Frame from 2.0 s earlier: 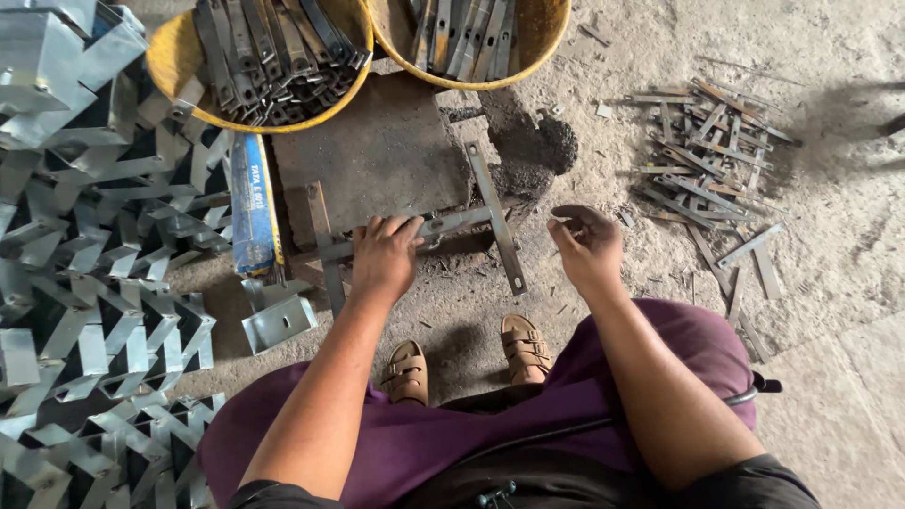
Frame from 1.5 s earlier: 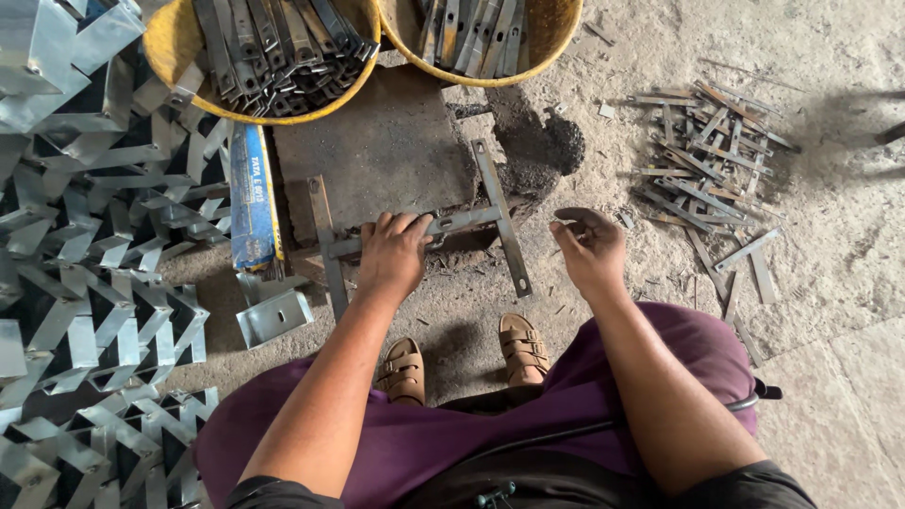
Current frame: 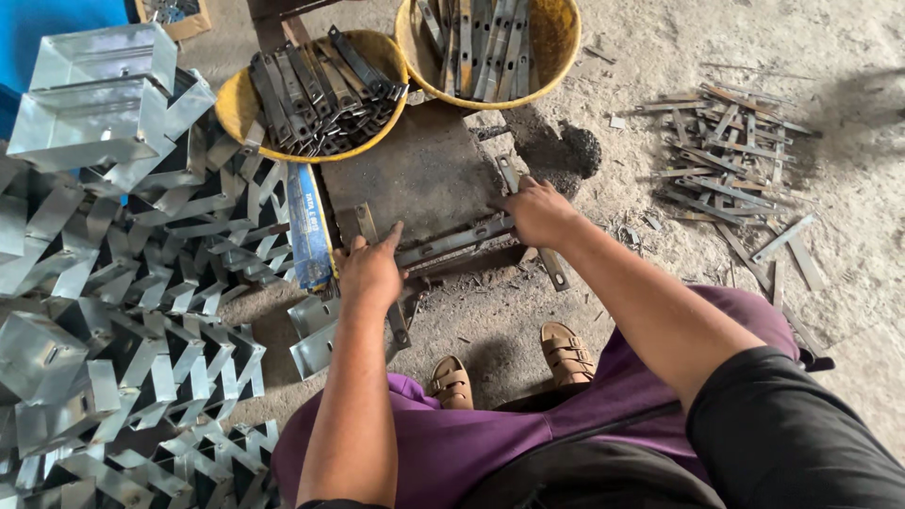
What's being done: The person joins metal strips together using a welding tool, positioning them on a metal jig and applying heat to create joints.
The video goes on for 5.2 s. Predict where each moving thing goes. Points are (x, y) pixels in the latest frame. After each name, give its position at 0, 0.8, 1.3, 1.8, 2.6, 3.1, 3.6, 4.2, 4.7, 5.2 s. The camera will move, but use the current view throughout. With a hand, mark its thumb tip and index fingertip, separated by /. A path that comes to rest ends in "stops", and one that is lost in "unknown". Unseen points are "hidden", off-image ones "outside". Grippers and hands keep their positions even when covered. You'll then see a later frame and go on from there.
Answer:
H-shaped metal strip assembly: (450, 243) (451, 242) (452, 254) (445, 242) (443, 236) (440, 231) stops
welding electrode holder with cable: (814, 362) (804, 351) (835, 365) (771, 304) (665, 284) (676, 283) (675, 283) (674, 284) (676, 284) (674, 273)
left hand: (404, 275)/(399, 224) (464, 290)/(453, 242) (471, 301)/(457, 251) (466, 293)/(446, 242) (461, 281)/(439, 232) (462, 279)/(438, 229) stops
right hand: (525, 221)/(487, 199) (787, 322)/(835, 342) (854, 315)/(834, 302) (687, 277)/(723, 252) (601, 288)/(650, 229) (608, 284)/(644, 237) (605, 284)/(650, 232) (604, 286)/(649, 231) (608, 281)/(647, 234) (615, 277)/(631, 244)

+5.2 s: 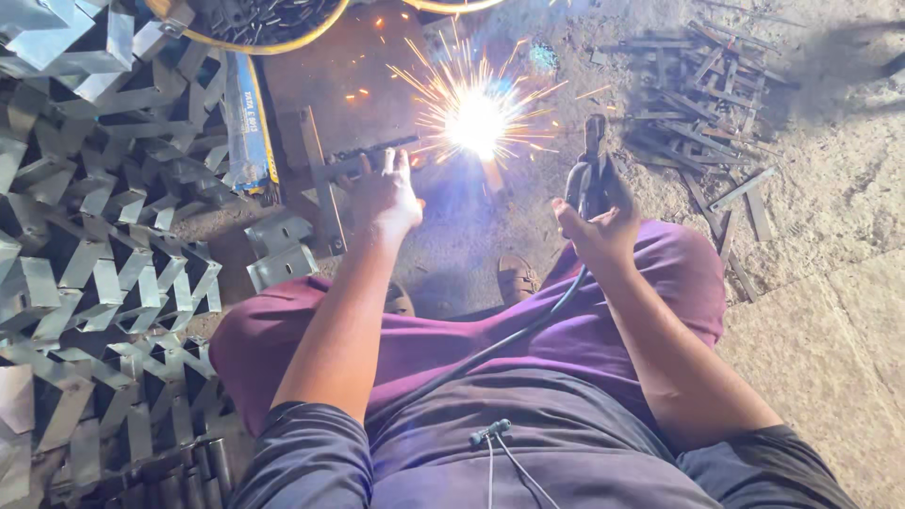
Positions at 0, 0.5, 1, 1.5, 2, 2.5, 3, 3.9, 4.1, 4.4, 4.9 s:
welding electrode holder with cable: (594, 177) (505, 189) (305, 298) (296, 280) (296, 283) (292, 285) (299, 281) (298, 277) (297, 278) (322, 237) (632, 155)
left hand: (417, 201)/(396, 148) (416, 203)/(402, 151) (422, 198)/(402, 152) (424, 195)/(404, 149) (425, 190)/(408, 147) (423, 192)/(412, 151) (425, 192)/(405, 150) (420, 195)/(404, 148) (419, 194)/(402, 149) (419, 203)/(403, 155) (406, 172)/(403, 164)
right hand: (560, 205)/(578, 173) (502, 213)/(514, 154) (346, 318)/(301, 293) (341, 301)/(293, 276) (321, 303)/(293, 276) (326, 297)/(291, 280) (329, 298)/(299, 274) (321, 297)/(296, 270) (318, 298)/(296, 268) (341, 251)/(314, 227) (676, 136)/(624, 125)

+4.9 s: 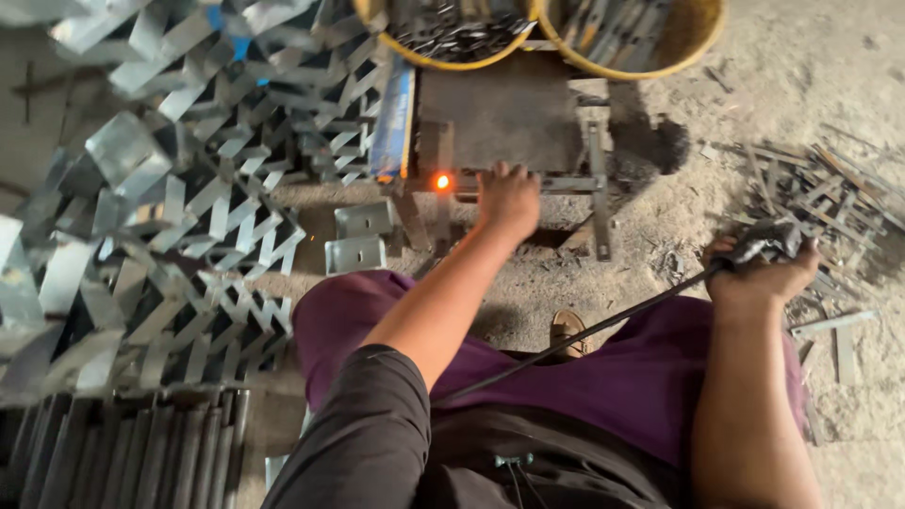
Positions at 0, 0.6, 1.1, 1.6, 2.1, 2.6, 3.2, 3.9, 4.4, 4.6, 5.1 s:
H-shaped metal strip assembly: (520, 182) (553, 157) (508, 130) (510, 132) (517, 118) (518, 122) (508, 121) (500, 115) (510, 111) stops
welding electrode holder with cable: (756, 247) (731, 241) (662, 226) (670, 234) (662, 245) (647, 241) (653, 237) (650, 236) (643, 232) stops
left hand: (529, 193)/(526, 185) (537, 171)/(540, 165) (519, 147)/(520, 137) (522, 149)/(524, 141) (511, 146)/(526, 124) (530, 141)/(531, 133) (520, 141)/(521, 132) (519, 134)/(514, 119) (520, 137)/(517, 124) (524, 136)/(521, 127) (521, 136)/(510, 132)
right hand: (810, 244)/(757, 218) (737, 231)/(727, 228) (625, 265)/(684, 211) (647, 284)/(684, 228) (634, 286)/(666, 220) (624, 286)/(663, 224) (627, 284)/(670, 222) (623, 288)/(638, 228) (616, 287)/(659, 222) stops

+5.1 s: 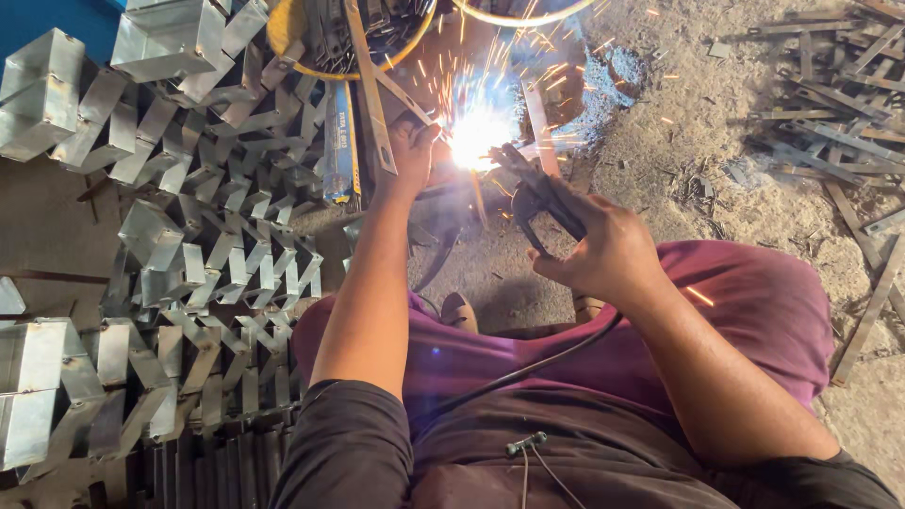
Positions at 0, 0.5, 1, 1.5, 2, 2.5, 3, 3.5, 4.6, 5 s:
H-shaped metal strip assembly: (419, 112) (417, 110) (420, 110) (416, 102) (402, 123) (412, 109) (415, 106) (416, 105) (424, 103) (414, 103)
welding electrode holder with cable: (543, 192) (547, 193) (563, 191) (631, 149) (568, 194) (558, 187) (553, 189) (557, 189) (560, 189) (625, 165)
left hand: (436, 127)/(429, 126) (435, 128)/(433, 113) (438, 132)/(434, 121) (411, 133)/(412, 115) (429, 138)/(428, 140) (444, 127)/(438, 131) (448, 130)/(444, 128) (441, 131)/(443, 128) (448, 123)/(449, 121) (452, 118)/(447, 115)
right hand: (534, 258)/(560, 176) (536, 257)/(560, 176) (544, 238)/(565, 174) (595, 192)/(647, 145) (553, 243)/(585, 177) (545, 242)/(566, 178) (540, 245)/(567, 181) (541, 244)/(566, 179) (545, 243)/(568, 179) (598, 188)/(625, 149)

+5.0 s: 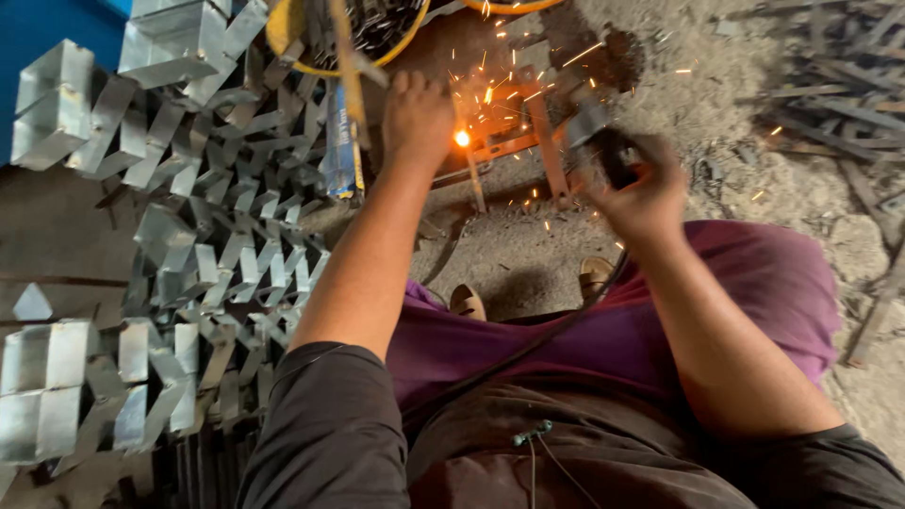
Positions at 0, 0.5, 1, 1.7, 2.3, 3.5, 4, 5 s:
H-shaped metal strip assembly: (406, 99) (372, 167) (828, 36) (837, 40) stops
welding electrode holder with cable: (605, 146) outside (847, 367) (852, 294) stops
flat metal strip with holes: hidden hidden hidden hidden hidden (408, 47) (527, 175) (405, 183)
flat metal strip with holes: hidden hidden hidden hidden hidden (417, 48) (537, 176) (515, 157)
left hand: (440, 110)/(436, 107) (414, 173)/(417, 150) (779, 19)/outside (510, 236)/(509, 223) (545, 252)/(547, 236) (522, 205)/(537, 194) (543, 193)/(533, 187) (423, 195)/(405, 191)
right hand: (581, 171)/(606, 132) outside (859, 357)/(808, 362) (862, 194)/(859, 216) (440, 141)/(448, 122) (445, 64)/(442, 34) (560, 247)/(558, 225) (534, 210)/(531, 209)

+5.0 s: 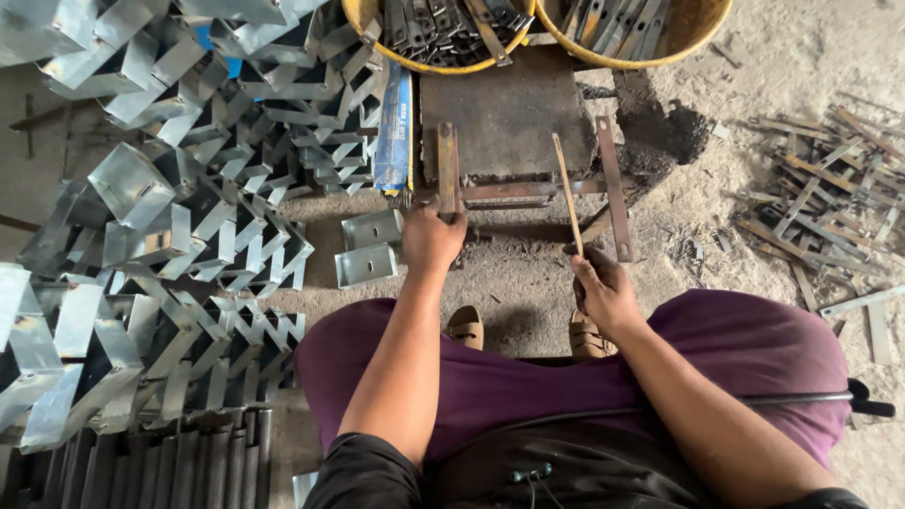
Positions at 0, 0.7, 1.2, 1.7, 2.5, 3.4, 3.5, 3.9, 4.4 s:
flat metal strip with holes: (570, 205) (561, 207) (572, 202) (577, 200) (608, 197) (634, 192) (626, 190) (609, 193) (607, 196)
left hand: (462, 209)/(441, 198) (473, 219)/(455, 205) (471, 216)/(457, 206) (471, 219)/(461, 206) (434, 191)/(405, 186) (468, 248)/(444, 236) (468, 246)/(441, 237) (470, 230)/(436, 235) (463, 221)/(430, 216)
right hand: (576, 259)/(565, 256) (568, 261)/(561, 256) (579, 255)/(575, 244) (585, 252)/(579, 242) (608, 241)/(605, 229) (629, 227)/(638, 210) (620, 228)/(631, 212) (603, 229)/(616, 215) (601, 230)/(613, 215)

